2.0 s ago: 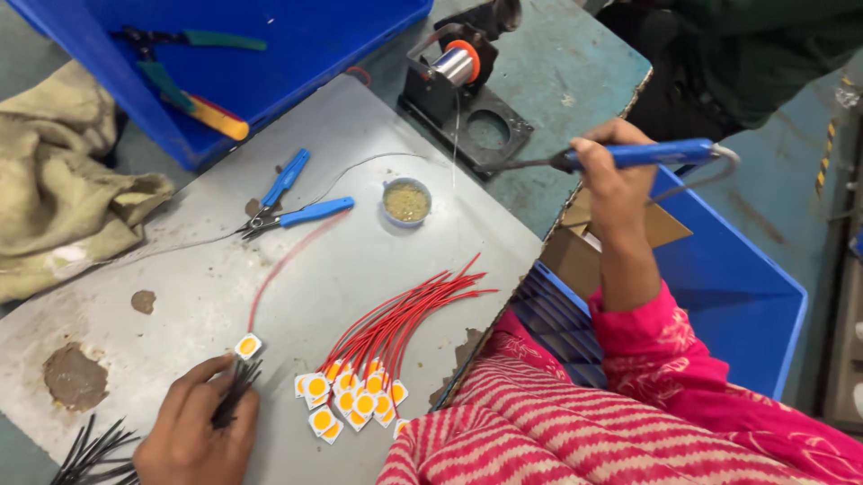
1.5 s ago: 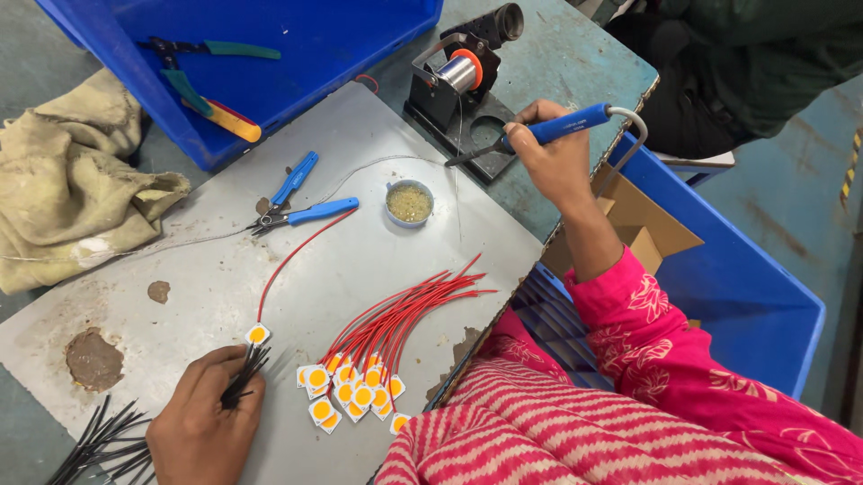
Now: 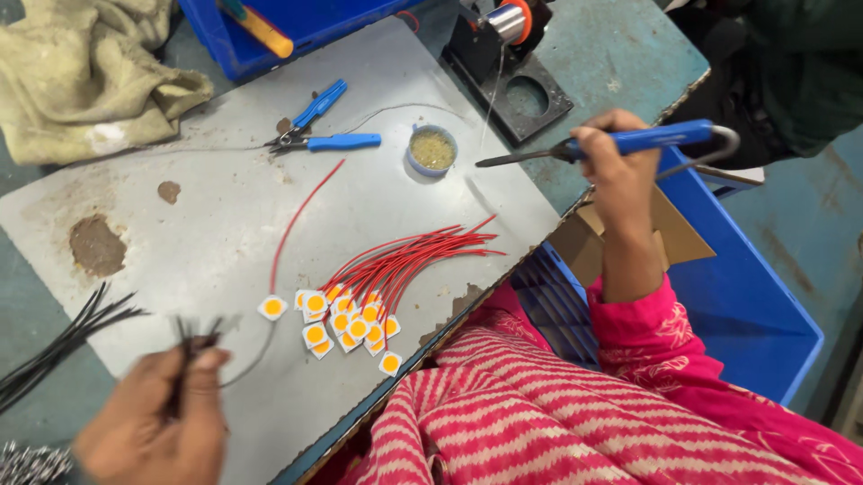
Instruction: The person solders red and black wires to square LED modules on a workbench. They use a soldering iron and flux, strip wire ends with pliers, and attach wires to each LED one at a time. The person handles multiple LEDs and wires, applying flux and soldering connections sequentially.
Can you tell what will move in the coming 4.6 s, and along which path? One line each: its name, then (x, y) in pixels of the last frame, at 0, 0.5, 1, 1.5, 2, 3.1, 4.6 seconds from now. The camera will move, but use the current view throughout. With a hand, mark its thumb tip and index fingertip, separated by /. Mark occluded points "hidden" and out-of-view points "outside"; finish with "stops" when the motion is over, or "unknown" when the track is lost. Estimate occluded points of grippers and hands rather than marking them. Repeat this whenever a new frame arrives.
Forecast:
blue soldering iron: (600, 145) (581, 189) (524, 210) (515, 217) (497, 211) (410, 223) (476, 182)
small bunch of black wires: (182, 377) (257, 389) (227, 372) (209, 326) (201, 325) (202, 329) (190, 362)
left hand: (208, 349)/(203, 339) (310, 354)/(300, 341) (290, 332)/(277, 316) (287, 302)/(290, 268) (286, 302)/(289, 274) (291, 320)/(287, 298) (291, 352)/(274, 334)
right hand: (587, 131)/(582, 140) (591, 173)/(582, 179) (529, 199)/(517, 200) (518, 206)/(506, 207) (496, 199)/(488, 202) (378, 234)/(381, 230) (458, 170)/(457, 177)

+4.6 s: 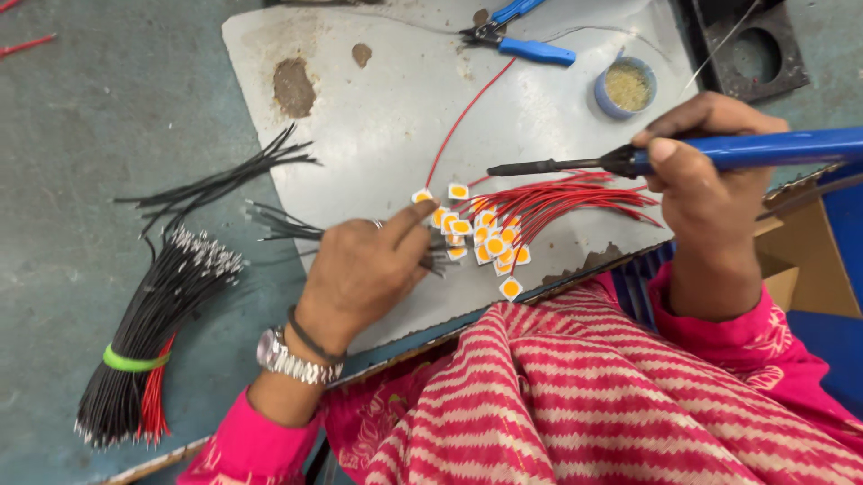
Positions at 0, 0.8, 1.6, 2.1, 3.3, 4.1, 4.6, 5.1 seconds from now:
blue soldering iron: (674, 158) (610, 235) (612, 239) (607, 240) (608, 230) (604, 234) (613, 230) (607, 214)
small bunch of black wires: (344, 240) (367, 323) stops
square LED module with red wire: (442, 218) (440, 269) stops
left hand: (421, 261)/(416, 240) (435, 305)/(428, 313) (435, 303)/(430, 304) (437, 301)/(431, 307) (433, 299)/(428, 303) (435, 301)/(431, 299) stops
right hand: (663, 139)/(650, 146) (585, 240)/(586, 232) (588, 239)/(587, 226) (575, 241)/(576, 233) (584, 232)/(585, 225) (572, 237)/(575, 230) (591, 229)/(593, 215) (625, 232)/(607, 196)

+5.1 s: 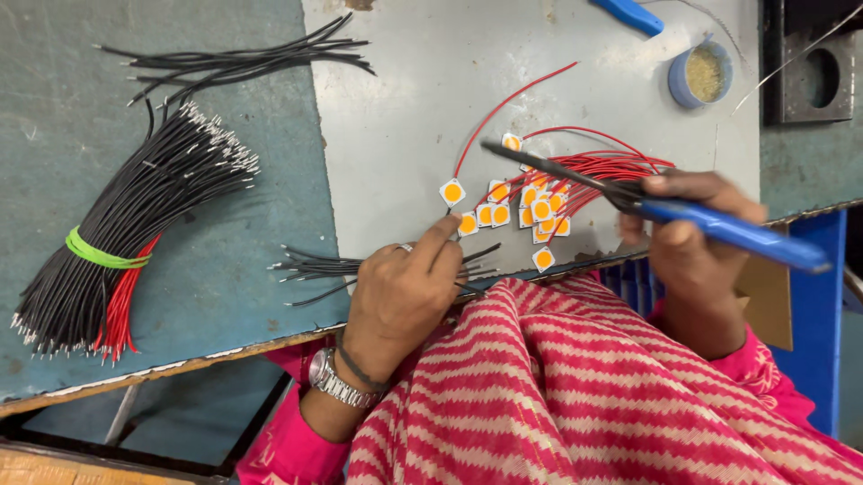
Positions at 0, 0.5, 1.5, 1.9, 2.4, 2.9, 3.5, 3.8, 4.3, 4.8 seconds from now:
blue soldering iron: (654, 207) (503, 211) (570, 209) (580, 219) (612, 242) (648, 243) (638, 245) (645, 243) (643, 241) (652, 237)
small bunch of black wires: (371, 268) (354, 257) (342, 277) (340, 280) (344, 288) (351, 282) (363, 279) stops
square LED module with red wire: (467, 224) (458, 206) (448, 209) stops
square LED module with red wire: (485, 214) (467, 226) (443, 237) (438, 241) (442, 242) (454, 238) stops
left hand: (452, 261)/(446, 256) (422, 229)/(414, 216) (424, 282)/(421, 264) (423, 287)/(418, 270) (426, 289)/(421, 278) (430, 280)/(425, 279) (436, 278)/(432, 278) (439, 278)/(437, 277) (439, 279)/(438, 272) (436, 277)/(436, 270)
right hand: (672, 228)/(654, 190) (498, 243)/(493, 231) (534, 242)/(562, 222) (562, 261)/(570, 233) (635, 278)/(612, 217) (650, 243)/(635, 231) (620, 245)/(607, 232) (633, 243)/(620, 228) (626, 242)/(619, 233) (640, 237)/(633, 230)

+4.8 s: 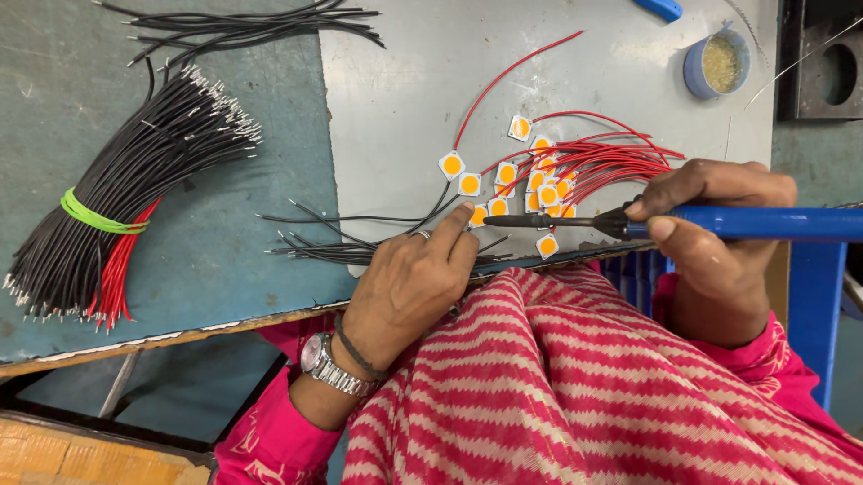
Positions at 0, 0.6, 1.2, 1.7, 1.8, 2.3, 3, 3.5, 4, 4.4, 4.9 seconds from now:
blue soldering iron: (670, 222) (672, 223) (652, 220) (682, 208) (692, 206) (689, 219) (675, 226) (663, 228) (668, 223) (685, 229) (677, 229)
small bunch of black wires: (378, 253) (379, 252) (358, 249) (354, 239) (359, 240) (369, 254) (369, 256) (381, 253) (393, 249) stops
square LED module with red wire: (469, 183) (469, 183) (469, 183) (475, 166) (475, 148) stops
square LED module with red wire: (477, 216) (479, 215) (452, 180) (460, 163) (460, 152) stops
left hand: (452, 255)/(452, 249) (454, 255)/(452, 249) (445, 228)/(436, 208) (424, 221)/(424, 203) (431, 230)/(433, 207) (457, 261)/(454, 240) (455, 259)/(441, 253) (458, 250)/(452, 245) (470, 247)/(467, 242) (471, 246)/(468, 241) (476, 250)/(476, 236)
right hand: (658, 222)/(650, 215) (663, 222)/(653, 212) (636, 220)/(628, 213) (696, 207)/(674, 194) (719, 204)/(699, 197) (722, 222)/(700, 209) (704, 232)/(686, 215) (659, 226)/(646, 220) (656, 224)/(652, 216) (682, 232)/(669, 213) (658, 228)/(654, 219)

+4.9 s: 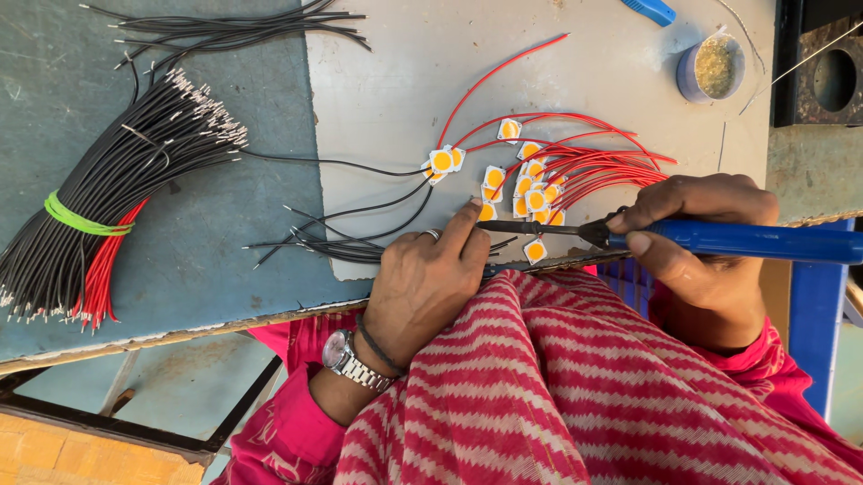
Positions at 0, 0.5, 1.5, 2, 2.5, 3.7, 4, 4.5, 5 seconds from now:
blue soldering iron: (658, 237) (666, 238) (669, 226) (674, 215) (670, 201) (638, 226) (639, 236) (616, 236) (612, 243)
small bunch of black wires: (391, 253) (388, 255) (342, 254) (329, 251) (338, 226) (353, 236) stops
square LED module with red wire: (485, 212) (481, 214) (438, 218) (428, 204) (433, 170) stops
square LED module with red wire: (491, 193) (491, 193) (491, 193) (491, 193) (491, 193) (452, 200) stops
left hand: (466, 254)/(466, 241) (457, 257)/(459, 243) (416, 263)/(410, 250) (415, 250)/(408, 233) (397, 196)/(396, 177) (420, 245)/(414, 234) (427, 250)/(418, 231) (433, 249)/(421, 229) (433, 244)/(423, 229)
right hand: (639, 235)/(636, 226) (666, 241)/(658, 225) (675, 225)/(658, 215) (695, 215)/(676, 204) (700, 204)/(673, 193) (650, 230)/(631, 218) (639, 234)/(624, 224) (597, 234)/(588, 225) (582, 241)/(582, 231)

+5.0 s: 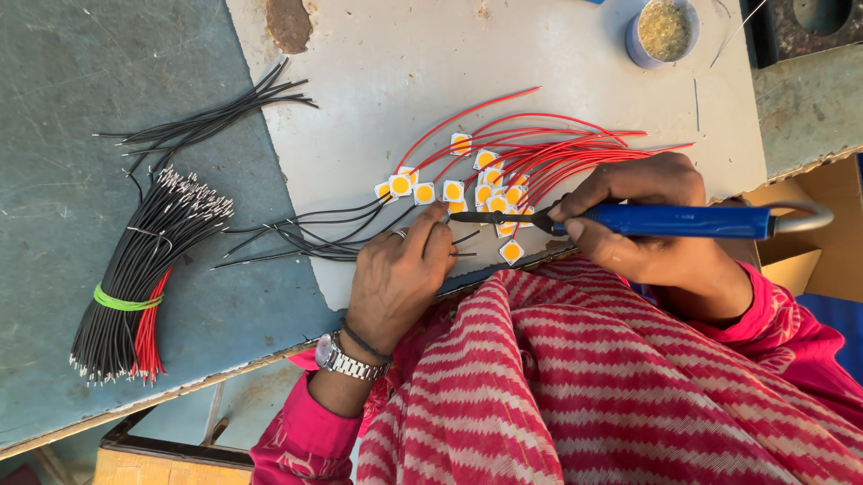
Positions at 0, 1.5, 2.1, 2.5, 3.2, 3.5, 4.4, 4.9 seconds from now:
blue soldering iron: (607, 220) (620, 195) (499, 145) (493, 151) (514, 151) (562, 150) (661, 168) (610, 189)
small bunch of black wires: (375, 253) (374, 244) (375, 246) (367, 245) (337, 246) (359, 247) (352, 224) (352, 221)
square LED module with red wire: (401, 185) (401, 185) (401, 185) (401, 185) (370, 158) stops
square LED module with red wire: (425, 193) (425, 193) (425, 193) (425, 193) (390, 160) stops
square LED module with red wire: (457, 207) (453, 198) (456, 197) (451, 201) (418, 176) stops
left hand: (448, 251)/(436, 240) (448, 239)/(437, 221) (451, 243)/(442, 222) (441, 242)/(431, 237) (400, 220)/(399, 203) (435, 228)/(433, 216) (431, 224)/(431, 208) (437, 223)/(438, 201)
right hand: (578, 224)/(577, 214) (588, 200)/(578, 188) (493, 188)/(487, 156) (487, 190)/(482, 169) (510, 195)/(509, 176) (547, 192)/(558, 168) (677, 160)/(658, 154) (592, 188)/(592, 183)

